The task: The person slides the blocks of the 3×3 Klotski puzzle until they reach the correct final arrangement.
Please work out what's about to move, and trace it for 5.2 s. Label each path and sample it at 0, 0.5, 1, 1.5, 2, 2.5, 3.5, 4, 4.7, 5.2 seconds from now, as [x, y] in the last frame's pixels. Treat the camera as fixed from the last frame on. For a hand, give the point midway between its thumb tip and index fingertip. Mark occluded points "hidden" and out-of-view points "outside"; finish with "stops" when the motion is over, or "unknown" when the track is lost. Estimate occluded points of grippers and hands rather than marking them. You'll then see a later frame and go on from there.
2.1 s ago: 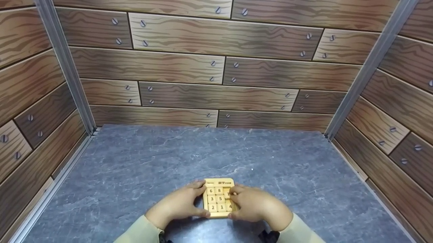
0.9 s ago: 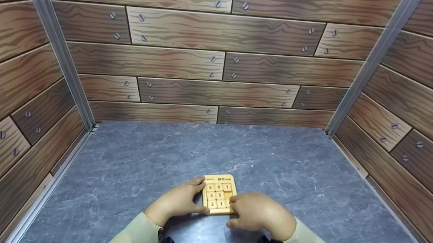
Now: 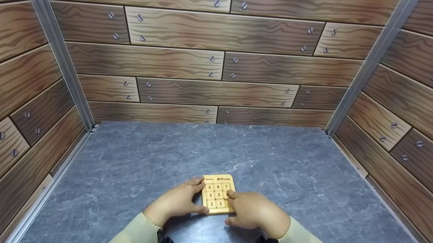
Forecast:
wooden number tile 1: [221, 203] [221, 203] [221, 204] [229, 203] [229, 202] hidden hidden hidden hidden hidden
wooden number tile 2: [212, 204] [212, 204] [212, 204] [212, 204] [212, 204] [212, 204] [220, 204] hidden hidden hidden
wooden number tile 3: [210, 195] [210, 195] [210, 195] [210, 195] [210, 195] [210, 195] [210, 195] [210, 195] [211, 200] [212, 204]
right hand: [232, 212] [233, 211] [225, 218] [231, 216] [234, 217] [219, 217] [226, 217] [220, 209] [218, 214] [218, 217]

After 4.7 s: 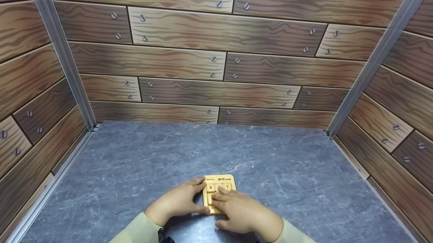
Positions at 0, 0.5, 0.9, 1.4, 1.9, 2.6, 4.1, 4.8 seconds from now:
right hand: [219, 215] [219, 217] [216, 205] [216, 203] [218, 211] [224, 198] [232, 198] [224, 200]

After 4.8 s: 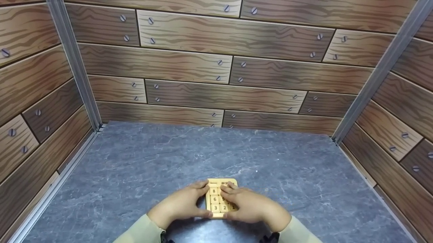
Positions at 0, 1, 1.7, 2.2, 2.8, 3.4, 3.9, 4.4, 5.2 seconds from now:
wooden number tile 2: [225, 208] [225, 208] [225, 208] [225, 208] [225, 208] [225, 208] [225, 208] [225, 208] [234, 208]
right hand: [227, 205] [236, 218] [235, 207] [236, 217] [237, 223] [237, 212] [236, 213] [227, 225] [235, 221]

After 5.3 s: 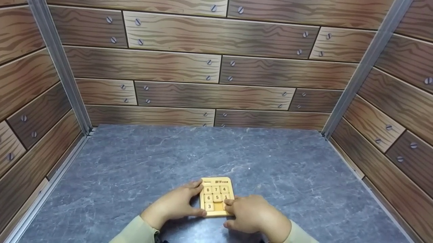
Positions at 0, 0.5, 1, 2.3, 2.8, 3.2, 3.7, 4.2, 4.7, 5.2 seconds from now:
wooden number tile 6: [208, 198] [208, 198] [208, 198] [208, 198] [208, 198] [209, 204] stops
right hand: [229, 218] [229, 218] [217, 217] [225, 214] [220, 213] [218, 222] [218, 212] [218, 213] [218, 202] [218, 204]

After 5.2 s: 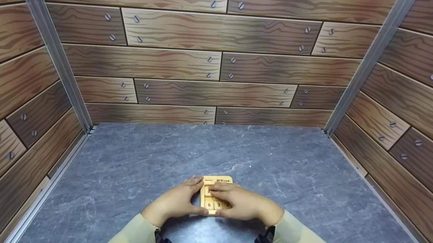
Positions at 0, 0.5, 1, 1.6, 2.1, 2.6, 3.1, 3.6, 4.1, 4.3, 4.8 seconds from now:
wooden number tile 4: hidden hidden hidden hidden hidden [225, 188] [224, 188] [217, 188] stops
right hand: [219, 202] [219, 204] [224, 195] [219, 200] [217, 201] [229, 198] [231, 201] [226, 201] [226, 199] [227, 198] [232, 208]

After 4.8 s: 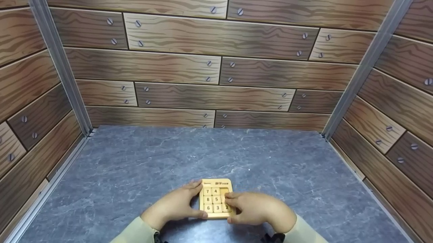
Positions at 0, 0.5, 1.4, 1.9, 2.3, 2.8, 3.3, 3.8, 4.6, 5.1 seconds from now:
wooden number tile 2: [227, 208] [227, 208] [227, 208] [227, 207] [226, 207] [226, 206] [225, 199] stops
wooden number tile 3: [218, 208] [218, 208] [218, 208] [218, 208] [218, 208] [218, 208] [218, 208] [218, 208] [218, 207] [227, 207]
right hand: [231, 211] [230, 211] [231, 209] [235, 225] [236, 227] [233, 225] [231, 217] [226, 216] [227, 221] [231, 220]

